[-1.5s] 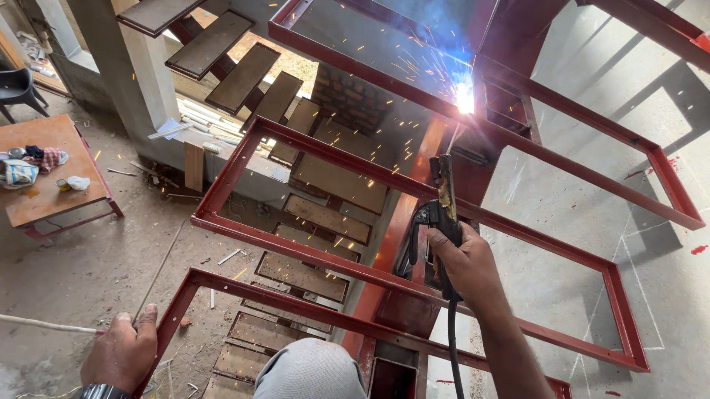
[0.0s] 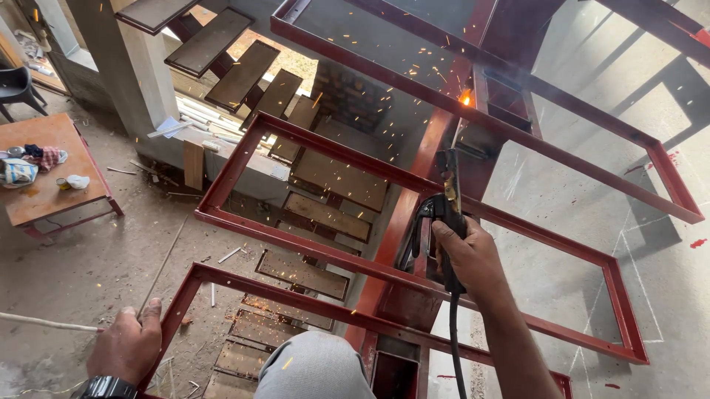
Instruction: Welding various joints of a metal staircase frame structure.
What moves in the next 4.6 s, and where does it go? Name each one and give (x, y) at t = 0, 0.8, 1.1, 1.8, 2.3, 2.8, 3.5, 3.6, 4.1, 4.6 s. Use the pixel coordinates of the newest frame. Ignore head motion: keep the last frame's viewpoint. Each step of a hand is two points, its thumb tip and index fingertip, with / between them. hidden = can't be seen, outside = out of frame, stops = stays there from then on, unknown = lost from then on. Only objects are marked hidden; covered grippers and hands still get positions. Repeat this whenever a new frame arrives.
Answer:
black welding electrode holder with electrode: (448, 213) (440, 227) (492, 211) (433, 226) (442, 217) (448, 221) stops
right hand: (436, 224)/(437, 234) (441, 243)/(454, 237) (458, 226)/(453, 223) (434, 248)/(446, 236) (438, 237)/(444, 221) (445, 238)/(444, 232) (445, 237)/(445, 226) stops

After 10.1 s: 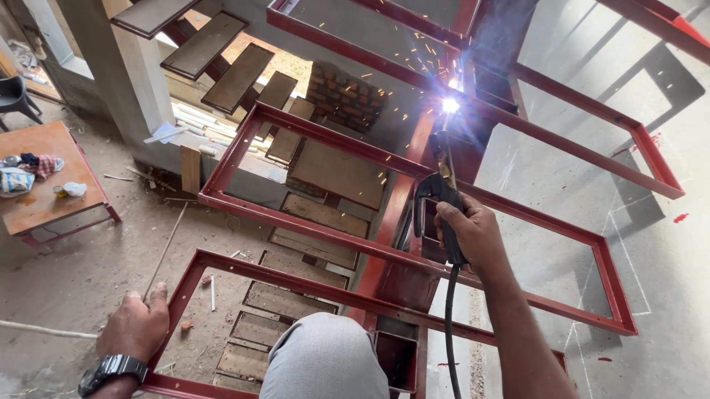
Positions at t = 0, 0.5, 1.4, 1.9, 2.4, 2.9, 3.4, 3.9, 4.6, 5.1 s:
black welding electrode holder with electrode: (443, 192) (446, 192) (430, 193) (430, 193) (428, 193) (423, 196) (422, 195) (424, 192) stops
right hand: (442, 206)/(437, 202) (444, 205)/(438, 200) (429, 208)/(428, 201) (430, 208)/(427, 207) (425, 207)/(424, 204) (420, 210)/(424, 202) (417, 208)/(418, 208) (418, 204)/(419, 209) stops

